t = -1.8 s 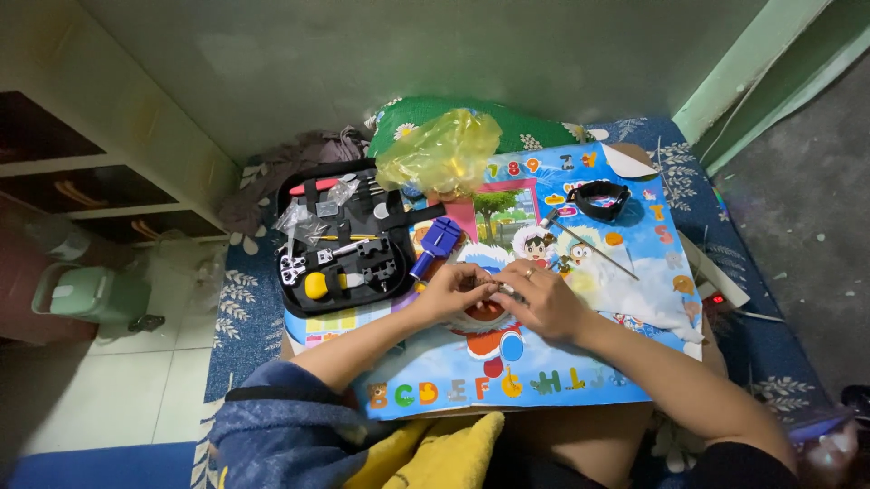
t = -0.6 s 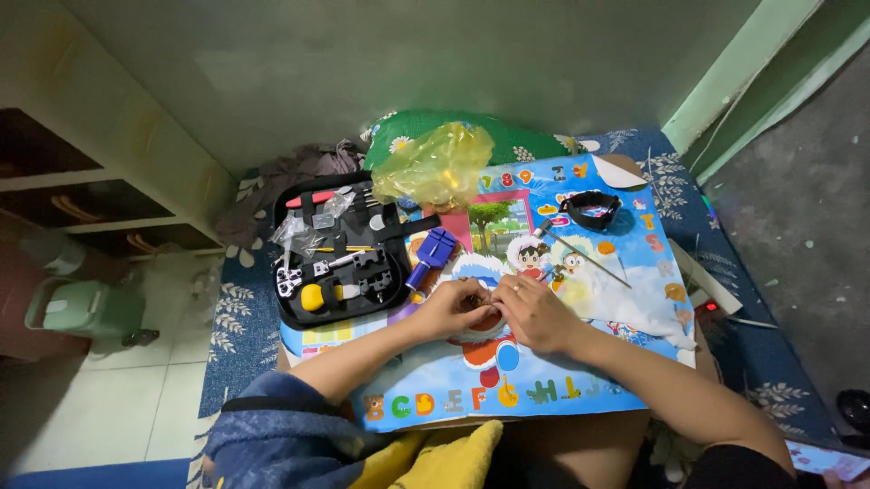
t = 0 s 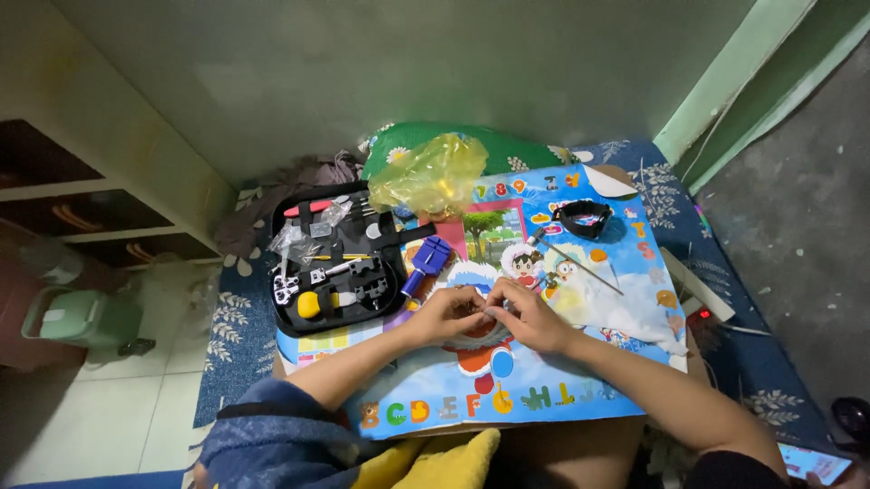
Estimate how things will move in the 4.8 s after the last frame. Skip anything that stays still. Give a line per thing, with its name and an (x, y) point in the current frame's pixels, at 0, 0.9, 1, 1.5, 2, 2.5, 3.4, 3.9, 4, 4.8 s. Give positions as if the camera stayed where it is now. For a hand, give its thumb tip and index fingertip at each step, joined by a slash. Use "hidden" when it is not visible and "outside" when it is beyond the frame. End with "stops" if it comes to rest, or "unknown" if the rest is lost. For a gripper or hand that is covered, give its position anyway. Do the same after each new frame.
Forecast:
left hand: (488, 319)/(490, 314) (480, 298)/(480, 295) (481, 298)/(480, 295) (482, 302)/(483, 297) (488, 308)/(489, 300) (490, 316)/(490, 309) stops
right hand: (489, 308)/(488, 313) (486, 305)/(480, 297) (488, 304)/(482, 296) (489, 305)/(480, 296) (495, 297)/(494, 294) (490, 298)/(488, 301) (485, 299)/(489, 301) (486, 303)/(489, 309) stops

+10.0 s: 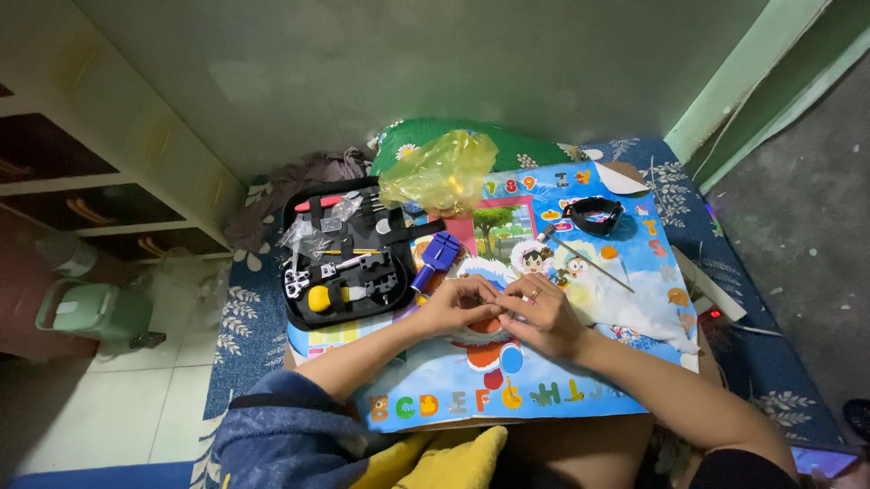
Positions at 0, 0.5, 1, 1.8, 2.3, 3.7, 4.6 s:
small metal watchmaker's hammer: (589, 262) (589, 262) (589, 262) (589, 262) (589, 258) (541, 292) (537, 287)
left hand: (501, 310)/(496, 307) (498, 307)/(492, 306) (496, 307)/(488, 307) (491, 314)/(483, 309) (491, 312)/(484, 306) (482, 299)/(476, 297) (487, 298)/(483, 292)
right hand: (498, 306)/(495, 308) (498, 308)/(499, 307) (496, 311)/(498, 301) (566, 254)/(563, 249) (570, 251)/(569, 248) (508, 292)/(507, 293) (508, 291)/(508, 288)

